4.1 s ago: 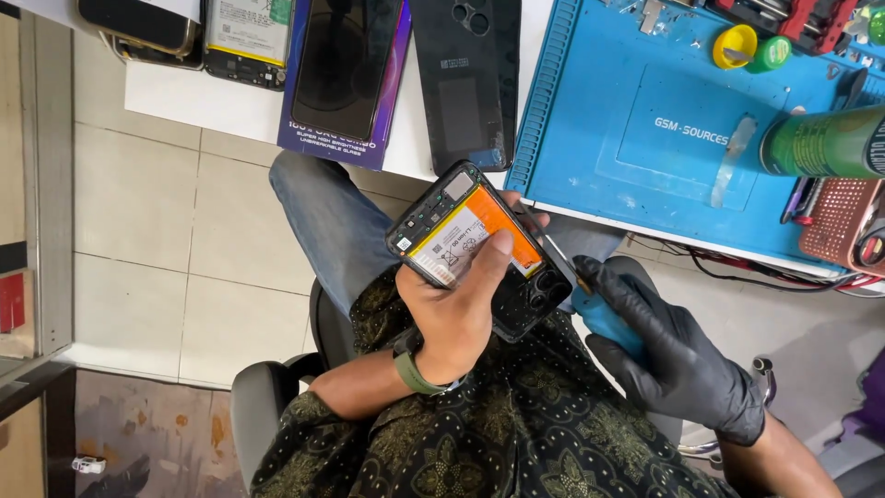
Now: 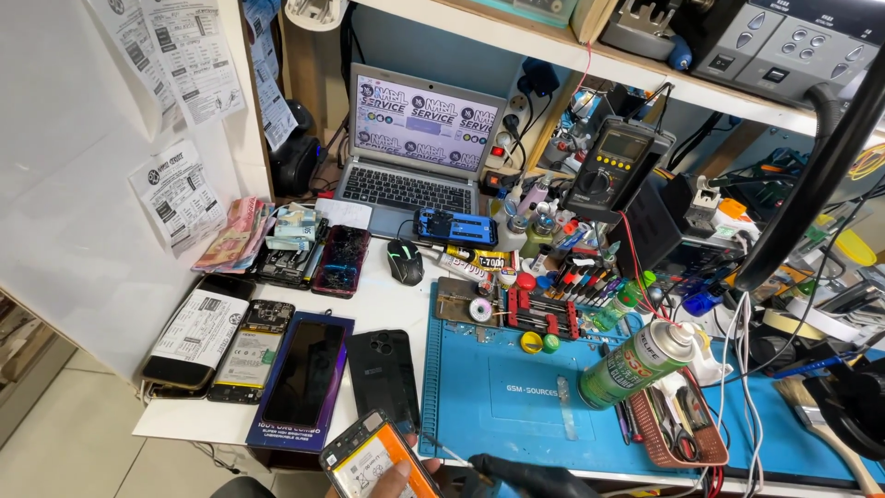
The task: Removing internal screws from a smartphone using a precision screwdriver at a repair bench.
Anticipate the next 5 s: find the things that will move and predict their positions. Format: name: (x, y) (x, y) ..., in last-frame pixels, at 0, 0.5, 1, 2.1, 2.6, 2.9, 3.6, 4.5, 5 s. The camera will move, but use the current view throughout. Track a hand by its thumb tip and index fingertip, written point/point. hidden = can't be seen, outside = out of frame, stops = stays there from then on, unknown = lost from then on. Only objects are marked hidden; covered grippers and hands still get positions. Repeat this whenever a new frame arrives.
opened smartphone with exposed battery: hidden (380, 457) (391, 466) outside (389, 496) outside stops
blue-handled electric precision tool: hidden hidden (473, 479) (494, 493) outside (504, 491) outside stops

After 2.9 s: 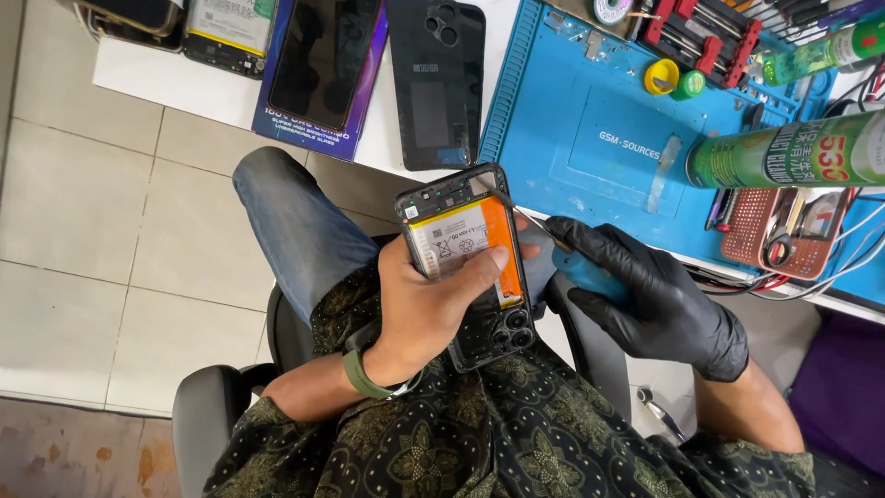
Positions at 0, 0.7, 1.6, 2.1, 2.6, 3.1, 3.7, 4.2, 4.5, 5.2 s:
opened smartphone with exposed battery: (466, 266) (463, 263) (463, 269) (463, 267) (462, 265) (461, 273) (474, 312) (464, 311) (451, 306) (461, 312)
blue-handled electric precision tool: (581, 267) (580, 278) (579, 282) (582, 277) (585, 277) (591, 274) (609, 304) (616, 300) (618, 302) (590, 293)
left hand: (499, 254)/(507, 224) (501, 256)/(503, 225) (501, 263)/(505, 230) (498, 258)/(501, 227) (499, 261)/(501, 222) (499, 274)/(503, 222) (498, 316)/(519, 299) (491, 314)/(512, 299) (485, 306)/(505, 285) (490, 315)/(509, 300)
right hand: (574, 299)/(574, 229) (581, 306)/(587, 243) (580, 309)/(584, 243) (582, 307)/(578, 242) (583, 301)/(582, 235) (590, 302)/(584, 232) (607, 324)/(586, 267) (625, 328)/(596, 264) (620, 327)/(592, 263) (594, 321)/(564, 253)

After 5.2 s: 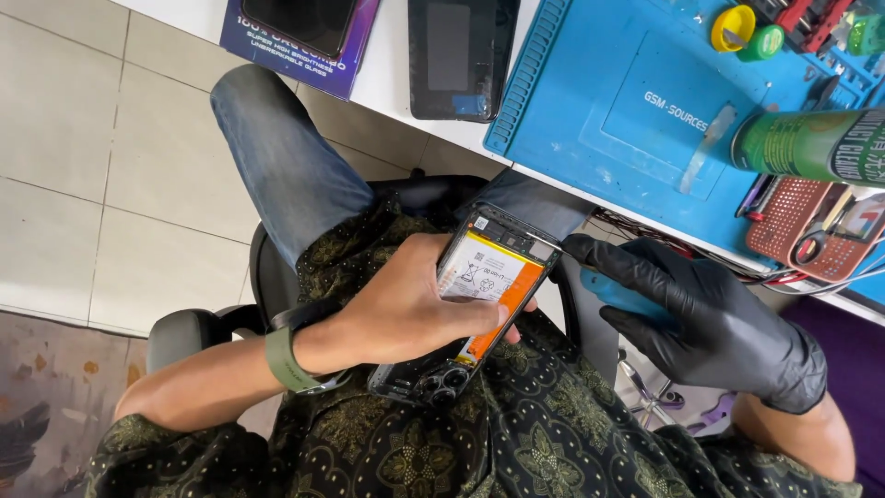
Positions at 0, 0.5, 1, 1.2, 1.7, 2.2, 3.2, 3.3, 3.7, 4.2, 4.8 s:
opened smartphone with exposed battery: (467, 304) (459, 312) (468, 312) (460, 309) (460, 307) (462, 308) (468, 305) (474, 307) (478, 308) (476, 307) (494, 322)
blue-handled electric precision tool: (614, 292) (633, 313) (615, 297) (630, 310) (624, 303) (616, 292) (621, 298) (620, 292) (615, 287) (622, 292) (621, 230)
left hand: (501, 313)/(524, 295) (487, 319)/(514, 308) (501, 319)/(523, 303) (493, 319)/(518, 302) (491, 316)/(517, 297) (492, 317)/(517, 301) (501, 313)/(519, 308) (506, 316)/(519, 312) (509, 317)/(518, 319) (508, 316)/(528, 310) (536, 324)/(564, 307)
right hand: (612, 321)/(592, 245) (638, 339)/(626, 268) (613, 323)/(594, 251) (632, 337)/(615, 267) (623, 332)/(607, 260) (616, 322)/(596, 249) (623, 325)/(601, 252) (619, 320)/(595, 245) (617, 320)/(595, 244) (622, 320)/(600, 244) (577, 287)/(611, 165)

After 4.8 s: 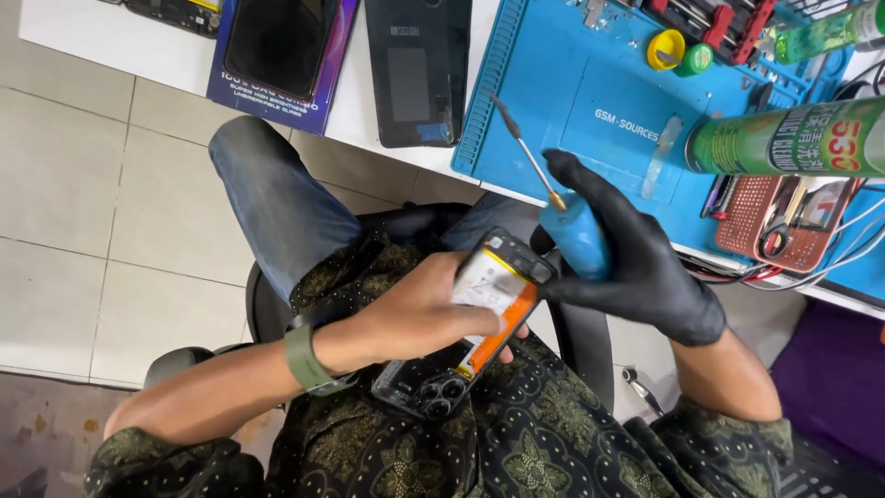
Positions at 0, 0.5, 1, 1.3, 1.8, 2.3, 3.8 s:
opened smartphone with exposed battery: (466, 325) (415, 235) (350, 212) (348, 215) (336, 219) (340, 219) (360, 233)
blue-handled electric precision tool: (574, 230) (559, 224) (519, 331) (524, 329) (528, 336) (525, 337) (523, 344)
left hand: (503, 323)/(531, 306) (355, 258)/(395, 157) (359, 224)/(394, 145) (371, 230)/(407, 161) (338, 238)/(386, 169) (363, 232)/(402, 166) (368, 236)/(403, 181)
right hand: (543, 287)/(557, 171) (512, 241)/(553, 162) (515, 359)/(518, 285) (519, 352)/(523, 282) (527, 358)/(529, 290) (527, 364)/(527, 295) (525, 370)/(519, 307)

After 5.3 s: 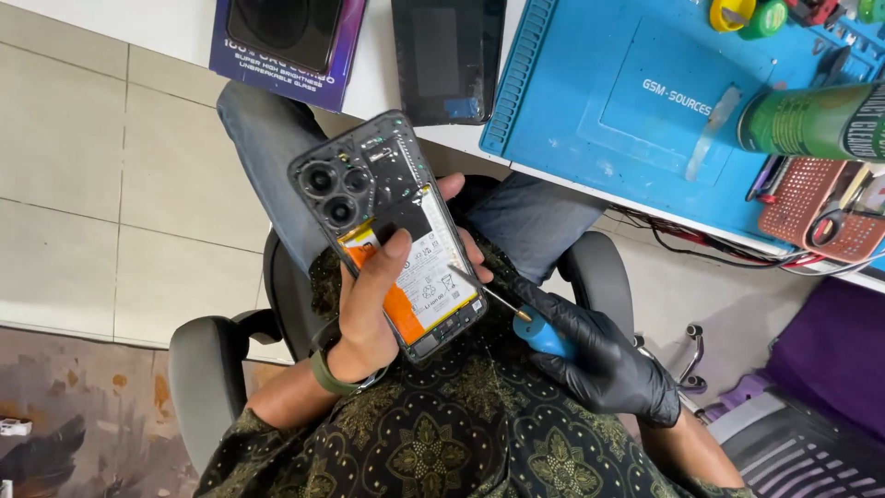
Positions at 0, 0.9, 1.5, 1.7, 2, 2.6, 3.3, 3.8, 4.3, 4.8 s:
opened smartphone with exposed battery: (390, 237) (407, 219) (418, 237) (422, 247) (386, 255) (360, 278) (364, 276) (357, 269) (334, 266) (378, 266)
blue-handled electric precision tool: (542, 335) (563, 340) (555, 334) (553, 334) (540, 333) (524, 319) (526, 324) (531, 326) stops
left hand: (400, 239)/(454, 182) (449, 242)/(473, 173) (463, 263)/(487, 202) (465, 272)/(489, 215) (431, 278)/(452, 212) (408, 289)/(415, 226) (405, 289)/(410, 224) (406, 286)/(416, 220) (393, 284)/(403, 213) (426, 287)/(441, 223)
right hand: (543, 362)/(542, 300) (565, 367)/(565, 297) (555, 360)/(557, 291) (550, 360)/(550, 289) (542, 358)/(543, 288) (529, 347)/(525, 288) (525, 348)/(514, 287) (529, 351)/(523, 283) (536, 355)/(532, 292) (531, 347)/(526, 279)

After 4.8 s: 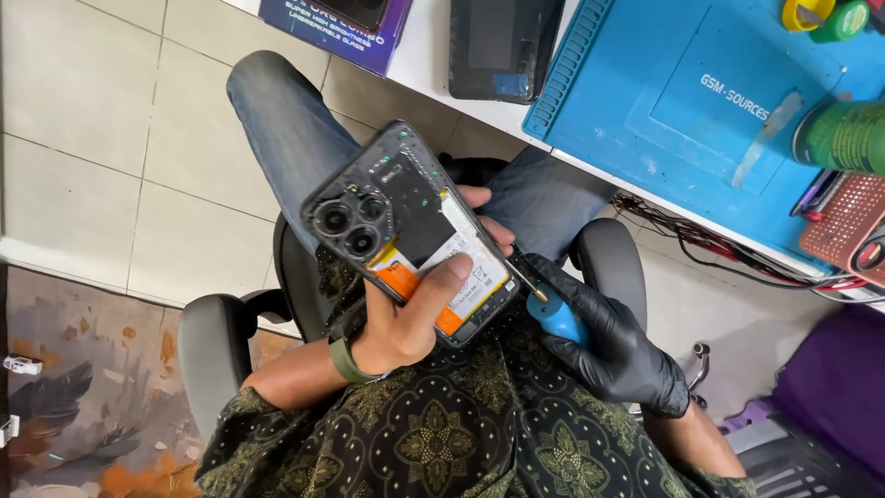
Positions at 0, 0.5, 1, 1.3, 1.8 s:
opened smartphone with exposed battery: (412, 234) (429, 245) (425, 242) (411, 246) (459, 260)
blue-handled electric precision tool: (556, 315) (565, 292) (574, 292) (601, 299) (607, 289)
left hand: (461, 259)/(480, 196) (477, 270)/(493, 217) (473, 270)/(492, 215) (465, 273)/(485, 213) (496, 292)/(520, 224)
right hand: (550, 338)/(553, 268) (557, 322)/(555, 239) (568, 325)/(560, 243) (592, 328)/(590, 251) (596, 318)/(585, 240)

